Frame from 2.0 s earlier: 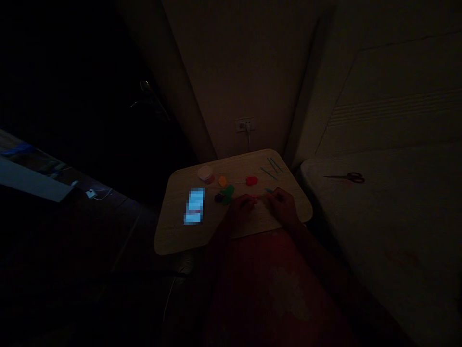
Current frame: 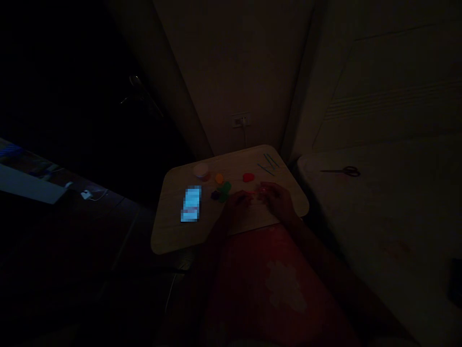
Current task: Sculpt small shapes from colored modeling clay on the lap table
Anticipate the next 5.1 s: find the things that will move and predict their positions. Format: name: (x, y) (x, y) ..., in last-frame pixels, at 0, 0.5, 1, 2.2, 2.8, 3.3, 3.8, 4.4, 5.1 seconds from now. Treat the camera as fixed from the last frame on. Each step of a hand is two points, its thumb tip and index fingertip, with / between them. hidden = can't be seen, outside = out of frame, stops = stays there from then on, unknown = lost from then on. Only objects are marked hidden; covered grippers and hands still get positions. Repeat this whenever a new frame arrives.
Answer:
right hand: (263, 191)/(260, 185) (268, 188)/(263, 194) (266, 187)/(262, 186) (265, 189)/(261, 189) (263, 191)/(261, 191) (264, 188)/(264, 186) (264, 188)/(263, 186) (268, 185)/(266, 197) (265, 188)/(263, 191)

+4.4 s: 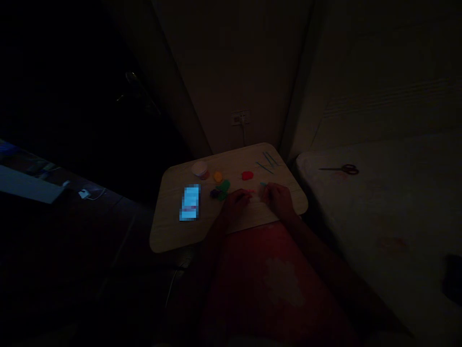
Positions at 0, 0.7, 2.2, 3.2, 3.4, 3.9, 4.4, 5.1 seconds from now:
left hand: (249, 196)/(251, 198) (250, 196)/(251, 198) (252, 189)/(252, 189) (254, 193)/(252, 191) (253, 194)/(252, 192) (253, 195)/(253, 191) (248, 192)/(248, 190) (245, 188)/(249, 183)
right hand: (267, 183)/(265, 195) (264, 186)/(262, 189) (262, 187)/(259, 184) (256, 193)/(257, 192) (257, 193)/(257, 193) (256, 193)/(257, 193) (258, 192)/(256, 192) (259, 191)/(255, 183)

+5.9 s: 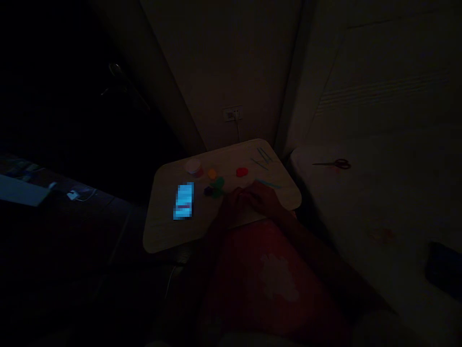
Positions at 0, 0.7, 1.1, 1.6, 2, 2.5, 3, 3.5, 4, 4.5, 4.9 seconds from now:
left hand: (246, 194)/(248, 197) (238, 189)/(239, 190) (240, 190)/(244, 191) (245, 193)/(248, 192) (236, 187)/(237, 198) (245, 198)/(247, 201) (245, 197)/(248, 201) (246, 196)/(248, 201) (245, 197)/(246, 201) stops
right hand: (246, 196)/(243, 195) (248, 187)/(247, 187) (246, 192)/(244, 183) (244, 195)/(241, 194) (261, 180)/(258, 181) (261, 179)/(258, 180) (261, 180)/(254, 178) (251, 186)/(252, 189) (251, 189)/(258, 191) (254, 185)/(252, 183) (253, 185)/(252, 184)

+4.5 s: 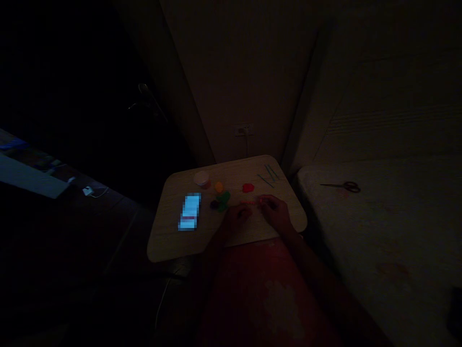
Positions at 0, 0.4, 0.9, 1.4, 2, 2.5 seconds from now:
right hand: (260, 202)/(258, 199) (260, 202)/(259, 200) (259, 202)/(258, 202) (266, 197)/(265, 209) (261, 200)/(256, 196) (260, 201)/(256, 202)

